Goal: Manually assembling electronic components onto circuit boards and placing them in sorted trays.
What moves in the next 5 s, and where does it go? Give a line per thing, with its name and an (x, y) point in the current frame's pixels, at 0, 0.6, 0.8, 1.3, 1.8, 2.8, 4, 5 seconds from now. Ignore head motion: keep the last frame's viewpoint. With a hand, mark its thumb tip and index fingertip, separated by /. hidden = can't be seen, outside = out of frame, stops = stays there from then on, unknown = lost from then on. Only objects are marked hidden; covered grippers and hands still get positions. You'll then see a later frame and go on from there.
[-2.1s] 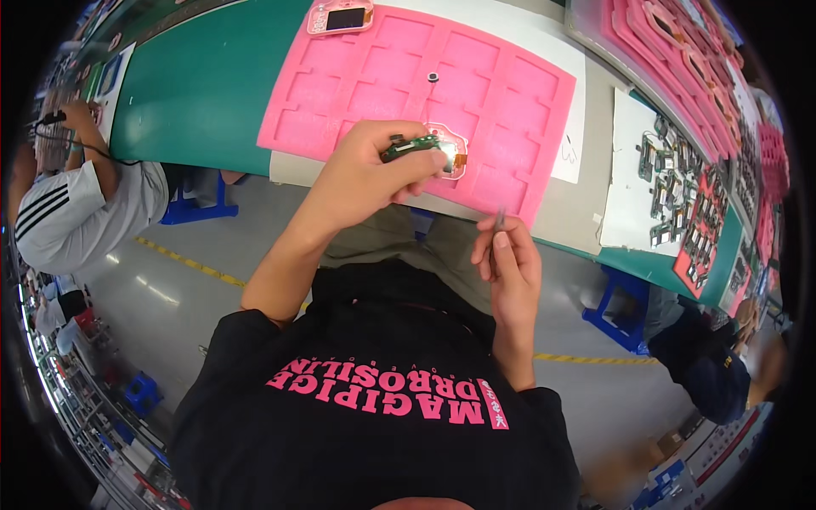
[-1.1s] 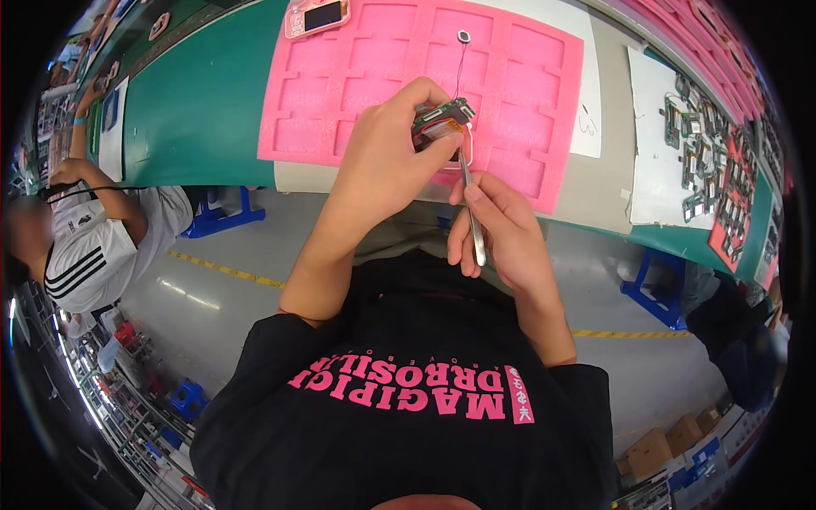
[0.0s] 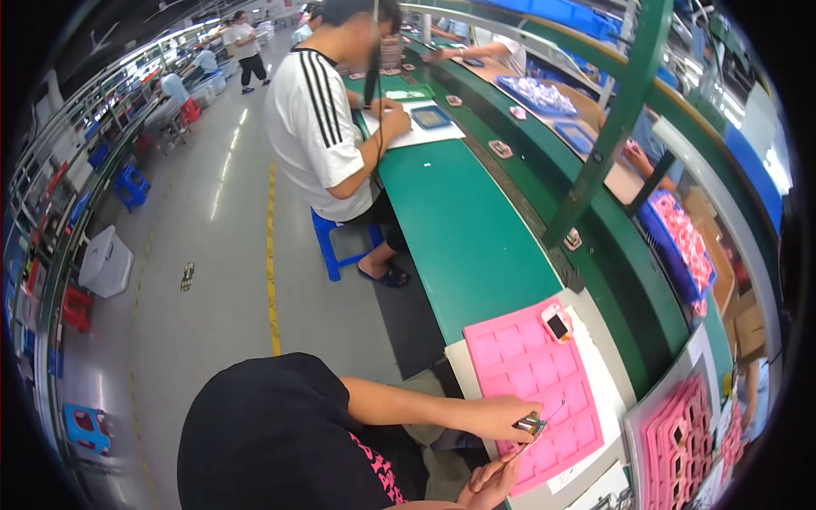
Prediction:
green circuit board with wired speaker: (529, 425) (515, 429) (515, 437) (515, 436) (514, 437) (514, 437) (513, 439) (529, 459)
pink toy casing with screen: (527, 433) (525, 429) (528, 440) (526, 438) (525, 437) (526, 440) (524, 439) (534, 463)
left hand: (528, 439)/(528, 427) (506, 435)/(516, 434) (505, 439)/(514, 441) (505, 440)/(513, 443) (503, 440)/(512, 444) (503, 442)/(510, 444) (501, 445)/(507, 446) (546, 437)/(535, 452)
right hand: (512, 463)/(506, 447) (504, 461)/(497, 449) (500, 466)/(496, 454) (491, 468)/(497, 456) (493, 469)/(499, 455) (491, 473)/(500, 460) (490, 473)/(499, 463) (500, 469)/(524, 456)

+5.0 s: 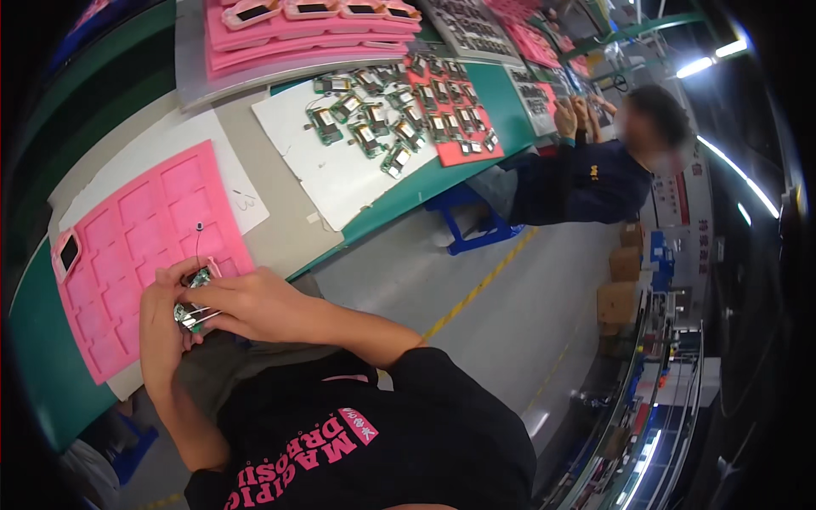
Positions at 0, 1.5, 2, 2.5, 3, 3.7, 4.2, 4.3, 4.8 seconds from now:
metal tweezers: (198, 316) (251, 199) (269, 200) hidden hidden hidden hidden hidden (219, 298)
green circuit board with wired speaker: (194, 296) (152, 279) (99, 121) (67, 152) (67, 152) (67, 152) (67, 152) (67, 152) hidden
pink toy casing with screen: (201, 283) (151, 278) (99, 119) (67, 152) (67, 152) (67, 152) (67, 152) (67, 152) hidden
pink toy casing with screen: (68, 254) (68, 254) (68, 254) (74, 243) (139, 269) (157, 300) stops
green circuit board with wired speaker: hidden hidden hidden hidden hidden (197, 334) (144, 353) (141, 347) (125, 315)
left hand: (169, 266)/(202, 260) (163, 297)/(131, 262) (94, 140)/(88, 120) (92, 275)/(84, 250) (149, 283)/(149, 277) (179, 327)/(195, 307) (137, 345)/(154, 344) (133, 341)/(146, 341) (139, 315)/(146, 320)
right hand: (222, 318)/(200, 290) (241, 229)/(253, 197) (274, 213)/(282, 186) (358, 136)/(373, 116) (344, 141)/(345, 139) (214, 342)/(207, 314) (227, 337)/(207, 320) (228, 319)/(218, 327) (226, 305)/(219, 308)

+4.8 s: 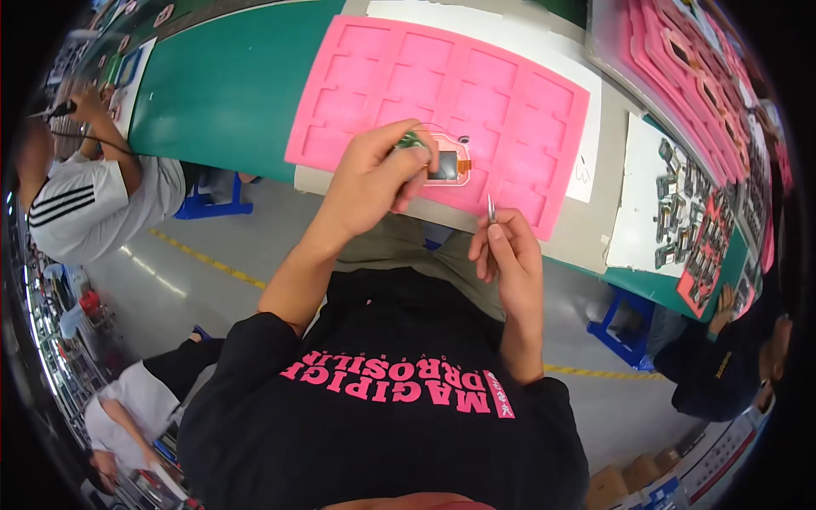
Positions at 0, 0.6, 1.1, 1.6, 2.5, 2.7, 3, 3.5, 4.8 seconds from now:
metal tweezers: (491, 214) (466, 198) (459, 189) (455, 189) (448, 199) (448, 198) (450, 200) (451, 200) (505, 220)
pink toy casing with screen: (444, 162) (444, 162) (444, 162) (438, 164) (437, 169) (437, 169) (439, 168) (440, 167) (478, 175)
green circuit board with wired speaker: (409, 143) (444, 134) (439, 137) (417, 158) (415, 175) (416, 175) (419, 177) (420, 177) (473, 179)
left hand: (428, 158)/(427, 168) (451, 160)/(441, 145) (446, 161)/(439, 142) (427, 178)/(429, 159) (426, 192)/(432, 180) (426, 192)/(432, 181) (428, 194)/(434, 181) (429, 194)/(435, 184) (481, 191)/(483, 195)
right hand: (492, 226)/(481, 220) (469, 205)/(458, 208) (460, 199)/(451, 205) (457, 206)/(452, 212) (449, 219)/(455, 219) (448, 220)/(454, 220) (449, 220)/(456, 222) (449, 221)/(456, 224) (505, 231)/(504, 225)

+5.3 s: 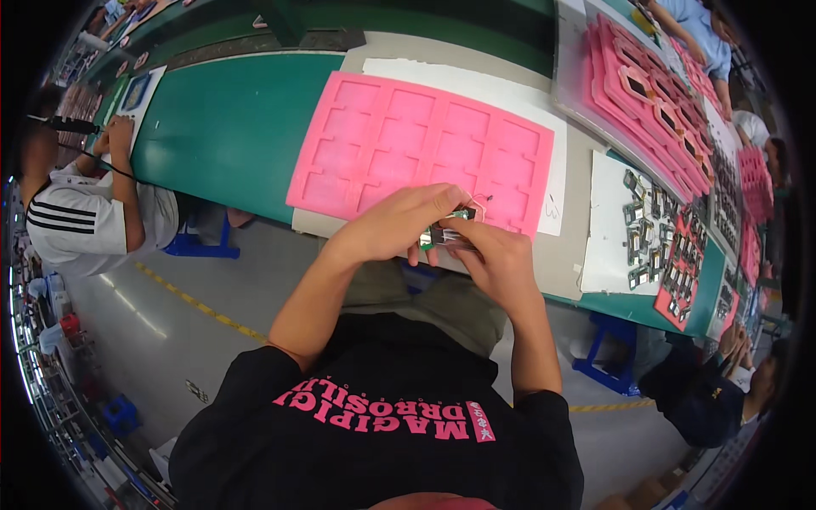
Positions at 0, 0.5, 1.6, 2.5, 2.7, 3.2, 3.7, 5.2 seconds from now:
metal tweezers: (451, 236) hidden (551, 208) (708, 216) hidden hidden hidden (567, 206)
pink toy casing with screen: (459, 219) (455, 217) (447, 165) outside stops
green circuit board with wired speaker: (444, 227) (449, 215) (447, 166) outside stops
pink compartment tray: (423, 156) (423, 156) (424, 159) (589, 98) (629, 14) outside outside hidden
pink tray of toy casings: (657, 102) (657, 102) (657, 102) (657, 102) (657, 102) (657, 102) (657, 98) (443, 174)
pink toy casing with screen: hidden hidden hidden hidden hidden hidden (688, 165) (515, 248)
left hand: (456, 190)/(467, 209) (438, 199)/(457, 204) (422, 187)/(424, 140) (403, 40)/(413, 24) (430, 81)/(444, 75) (431, 98)/(441, 95) (584, 52)/(576, 51) (287, 164)/(300, 148)
right hand: (458, 249)/(452, 218) (462, 244)/(462, 202) (518, 227)/(545, 211) (684, 207)/(704, 195) (719, 115)/(720, 114) (710, 100)/(706, 111) (702, 158)/(697, 164) (550, 218)/(549, 208)

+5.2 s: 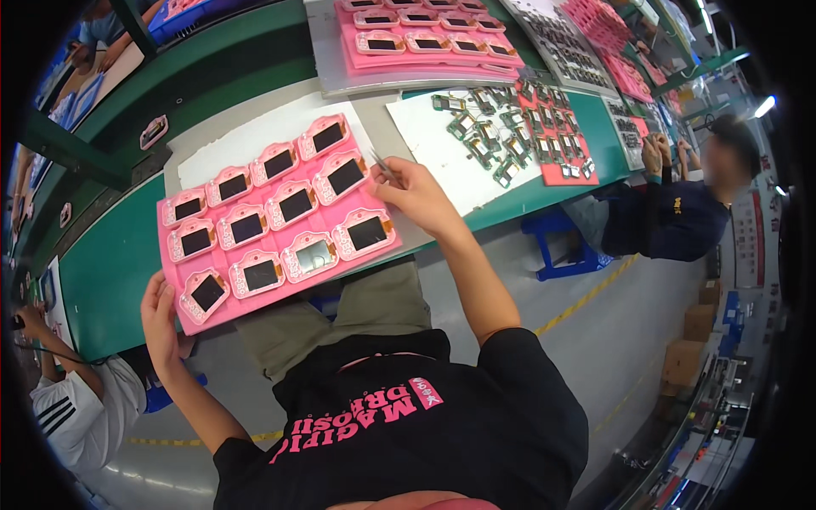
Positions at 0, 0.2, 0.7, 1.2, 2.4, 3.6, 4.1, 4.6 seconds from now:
metal tweezers: (384, 168) (432, 178) (521, 179) hidden (425, 257) (390, 266) (382, 259) (383, 258)
green circuit board with wired speaker: (506, 171) (506, 171) (509, 175) (367, 284) (358, 213) (362, 217) (357, 221) (357, 223)
left hand: (168, 287)/(170, 268) (171, 286)/(173, 271) (213, 322)/(217, 312) (361, 278)/(378, 262) (376, 225)/(369, 219) (368, 231)/(362, 207) (366, 236)/(361, 210) (365, 237)/(360, 213)
right hand: (375, 189)/(371, 182) (425, 188)/(427, 170) (499, 189)/(513, 170) (386, 304)/(390, 250) (426, 251)/(410, 245) (387, 260)/(379, 264) stops

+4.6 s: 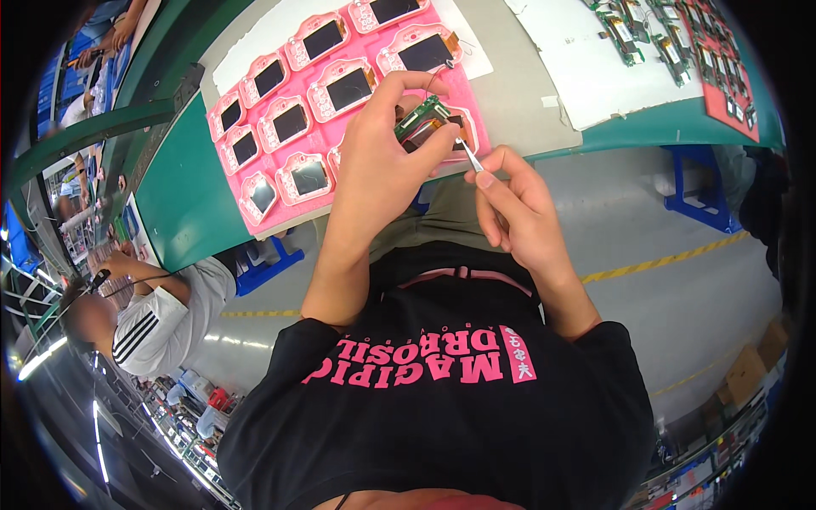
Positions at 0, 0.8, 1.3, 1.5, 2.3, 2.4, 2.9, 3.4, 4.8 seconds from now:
metal tweezers: (474, 163) (465, 167) (467, 167) (466, 169) (469, 172) (469, 172) (469, 174) (474, 180) (496, 124)
green circuit board with wired speaker: (421, 121) (413, 149) (416, 151) (416, 150) (415, 155) (415, 156) (415, 157) (423, 155) (477, 119)
pink toy casing with screen: (458, 131) (453, 136) (453, 133) (453, 132) (453, 136) (453, 136) (453, 135) (454, 135) (484, 116)
left hand: (446, 134)/(441, 98) (441, 161)/(446, 135) (441, 162)/(447, 134) (440, 162)/(446, 138) (440, 166)/(444, 145) (440, 168)/(444, 146) (440, 169)/(440, 154) (453, 164)/(446, 161) (452, 138)/(461, 81)
right hand: (482, 174)/(473, 177) (472, 189)/(474, 186) (473, 189)/(476, 185) (472, 192)/(477, 189) (473, 194)/(478, 191) (472, 194)/(477, 192) (471, 196)/(479, 193) (474, 197)/(480, 196) (504, 138)/(488, 98)

